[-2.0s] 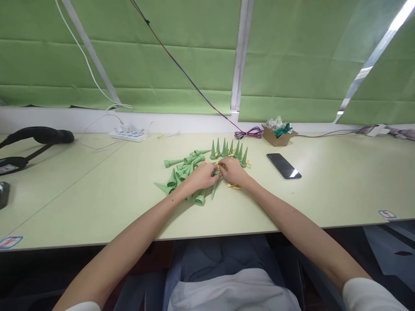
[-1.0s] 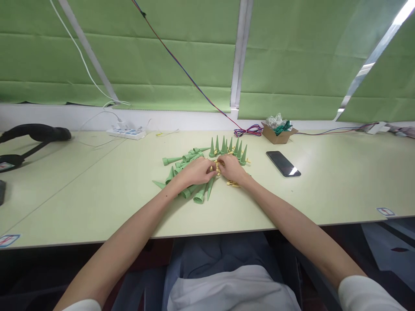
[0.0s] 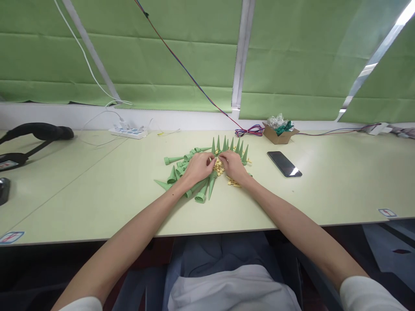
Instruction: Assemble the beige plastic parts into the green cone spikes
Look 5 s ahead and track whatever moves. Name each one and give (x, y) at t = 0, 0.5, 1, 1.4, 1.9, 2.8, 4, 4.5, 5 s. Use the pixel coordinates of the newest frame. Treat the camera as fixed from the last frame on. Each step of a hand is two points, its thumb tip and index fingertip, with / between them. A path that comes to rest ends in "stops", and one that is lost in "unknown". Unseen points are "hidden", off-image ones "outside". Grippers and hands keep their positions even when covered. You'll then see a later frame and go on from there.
green cone spike: (212, 183) (212, 183) (212, 183) (212, 183) (212, 183) (214, 179) (215, 171) stops

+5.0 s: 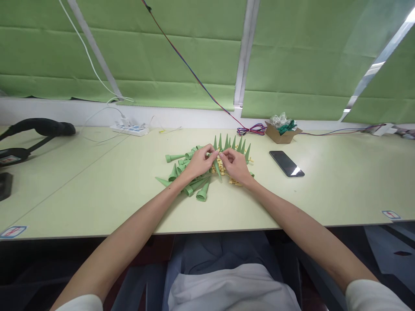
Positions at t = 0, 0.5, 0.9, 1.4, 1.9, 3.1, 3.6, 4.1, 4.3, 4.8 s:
green cone spike: (218, 170) (217, 170) (217, 161) (218, 152) (219, 158) (222, 149) (222, 156) (222, 156) (221, 153) (223, 149)
left hand: (220, 152)/(214, 158) (220, 155)/(216, 159) (220, 148)/(216, 146) (216, 142)/(216, 163) (222, 150)/(217, 161) (219, 146)/(216, 162) (223, 150)/(220, 163) (225, 159)/(220, 154) (224, 158)/(220, 153) (219, 146)/(220, 160)
right hand: (219, 154)/(223, 160) (221, 155)/(225, 164) (223, 149)/(227, 158) (225, 148)/(226, 155) (224, 150)/(226, 157) (228, 146)/(228, 153) (226, 147)/(228, 156) (226, 148)/(230, 158) (226, 147)/(230, 158) (228, 144)/(229, 152)

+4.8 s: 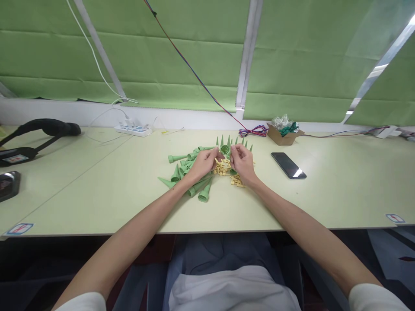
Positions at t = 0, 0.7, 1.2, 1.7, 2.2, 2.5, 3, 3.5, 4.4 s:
green cone spike: (225, 150) (226, 155) (227, 152) (228, 150) (223, 156) (225, 161) (225, 160) (225, 150) (225, 157)
left hand: (221, 148)/(222, 161) (226, 151)/(219, 162) (227, 160)/(228, 156) (223, 153)/(223, 154) (225, 148)/(220, 168) (227, 151)/(218, 167) (228, 160)/(220, 164) (228, 159)/(220, 167) (226, 151)/(221, 162)
right hand: (231, 145)/(231, 153) (229, 147)/(233, 157) (229, 149)/(237, 161) unknown

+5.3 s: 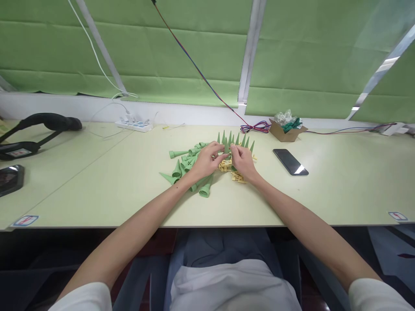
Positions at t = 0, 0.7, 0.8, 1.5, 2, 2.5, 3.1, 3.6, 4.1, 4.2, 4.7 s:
green cone spike: (227, 147) (225, 151) (225, 152) (227, 154) (226, 145) (224, 150) (224, 150) (226, 144) (226, 147) (225, 148) (229, 155)
left hand: (228, 155)/(226, 155) (225, 143)/(223, 160) (226, 144)/(223, 159) (231, 159)/(221, 159) (228, 152)/(220, 155) (225, 143)/(223, 154) (230, 154)/(221, 157) (227, 152)/(225, 145) (224, 144)/(222, 160) (225, 144)/(224, 162) (229, 150)/(224, 159)

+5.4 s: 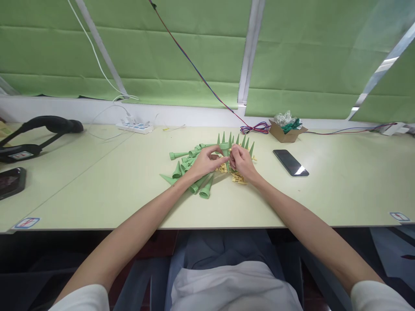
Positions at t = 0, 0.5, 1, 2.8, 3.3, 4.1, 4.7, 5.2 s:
left hand: (231, 160)/(222, 158) (230, 159)/(227, 159) (227, 151)/(223, 151) (226, 147)/(222, 159) (227, 148)/(225, 162) (231, 159)/(225, 158) (231, 155)/(228, 162) (228, 149)/(227, 161)
right hand: (233, 145)/(235, 158) (231, 143)/(236, 166) (233, 142)/(235, 161) unknown

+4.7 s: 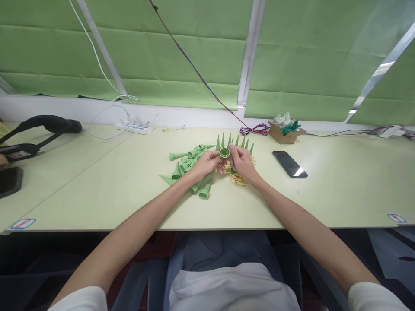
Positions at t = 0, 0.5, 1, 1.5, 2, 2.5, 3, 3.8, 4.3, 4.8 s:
left hand: (231, 156)/(227, 163) (228, 151)/(227, 163) (229, 156)/(225, 163) (228, 159)/(222, 161) (227, 154)/(223, 156) (227, 147)/(227, 167) (228, 152)/(221, 164) (230, 162)/(221, 161) (227, 159)/(226, 156) (226, 150)/(222, 159)

